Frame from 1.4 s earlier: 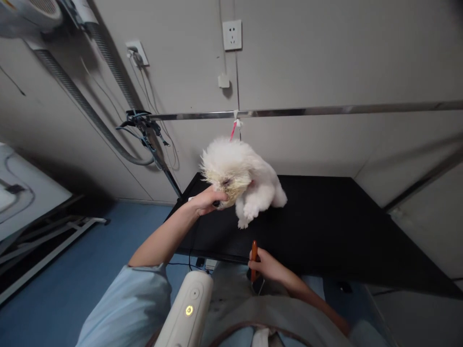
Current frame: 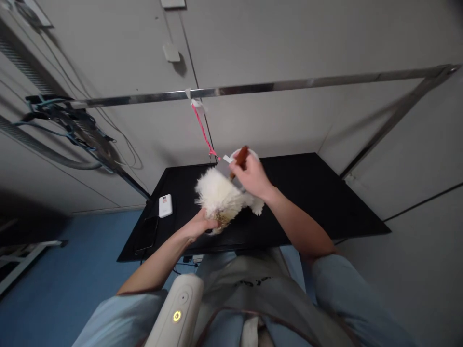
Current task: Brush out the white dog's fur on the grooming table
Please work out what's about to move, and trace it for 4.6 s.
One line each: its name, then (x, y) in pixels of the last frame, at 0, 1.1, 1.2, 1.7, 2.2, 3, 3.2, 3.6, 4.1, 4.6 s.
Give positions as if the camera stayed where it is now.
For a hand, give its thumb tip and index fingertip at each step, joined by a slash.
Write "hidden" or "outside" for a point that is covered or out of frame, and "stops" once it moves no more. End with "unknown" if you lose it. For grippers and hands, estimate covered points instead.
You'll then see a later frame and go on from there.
slicker brush with orange wooden handle: (236, 166) (234, 197) (254, 183) (254, 193) (241, 190) (232, 219) (231, 220) (250, 186) (249, 199) (240, 221)
fluffy white dog: (226, 194) (230, 194) (229, 195) (229, 195) (228, 196) (233, 194) (232, 197) (231, 203) (235, 207) hidden
left hand: (221, 226)/(226, 206) (214, 236)/(225, 224) (213, 236)/(225, 222) (212, 236)/(225, 222) (226, 239)/(229, 219) (235, 245)/(228, 221) unknown
right hand: (228, 171)/(230, 164) (243, 186)/(246, 182) (253, 184)/(256, 182) (262, 195)/(263, 192) (239, 183)/(241, 176) (236, 206)/(236, 198) (234, 210)/(233, 200) (240, 199)/(241, 191) (243, 201)/(243, 191) (243, 209)/(243, 200)

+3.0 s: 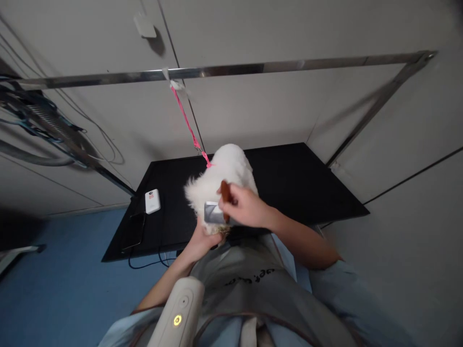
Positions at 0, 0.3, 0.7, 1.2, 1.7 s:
slicker brush with orange wooden handle: (221, 207) (220, 209) (239, 173) (238, 186) (229, 209)
fluffy white dog: (222, 183) (222, 187) (221, 193) (225, 197) hidden
right hand: (225, 194)/(225, 186) (222, 199)/(221, 188) (229, 187)/(229, 179) (231, 189)/(232, 179) (231, 196)/(232, 188)

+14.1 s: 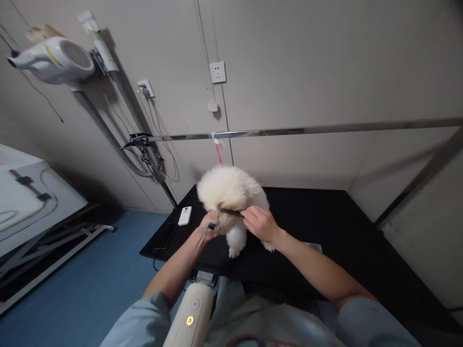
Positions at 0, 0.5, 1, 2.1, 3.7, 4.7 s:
metal grooming comb: (233, 212) (240, 212) (233, 222) (239, 231) (244, 241) (252, 231)
fluffy white dog: (233, 200) (233, 200) (233, 203) (237, 206) (241, 209) (244, 209)
left hand: (220, 215)/(226, 214) (224, 222)/(227, 220) (226, 228)/(232, 220) (228, 231)/(240, 212) (229, 240)/(248, 224) (234, 243)/(251, 222)
right hand: (247, 214)/(242, 213) (252, 217)/(247, 215) (254, 224)/(250, 223) (260, 234)/(253, 230) (268, 244)/(262, 242) (263, 247)/(257, 242)

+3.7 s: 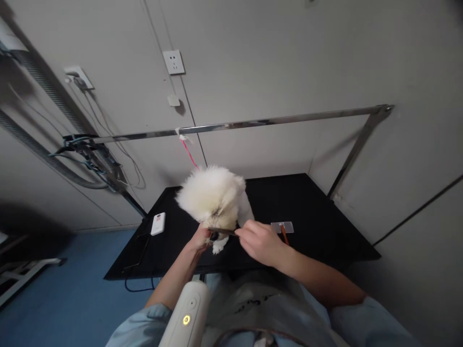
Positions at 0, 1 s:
metal grooming comb: (224, 231) (230, 220)

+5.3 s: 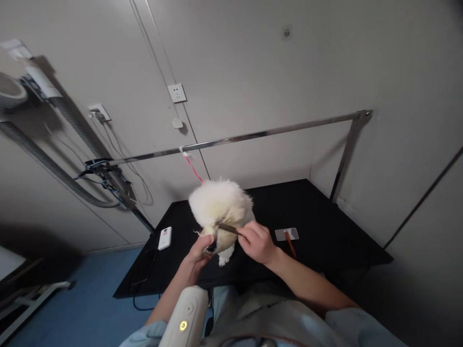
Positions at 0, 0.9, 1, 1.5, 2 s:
metal grooming comb: (229, 228) (226, 225) (233, 216) (222, 227) (239, 215)
right hand: (242, 229)/(235, 228) (239, 229)/(234, 229) (244, 222)/(239, 222) (238, 231)/(236, 233) (248, 231)/(244, 233)

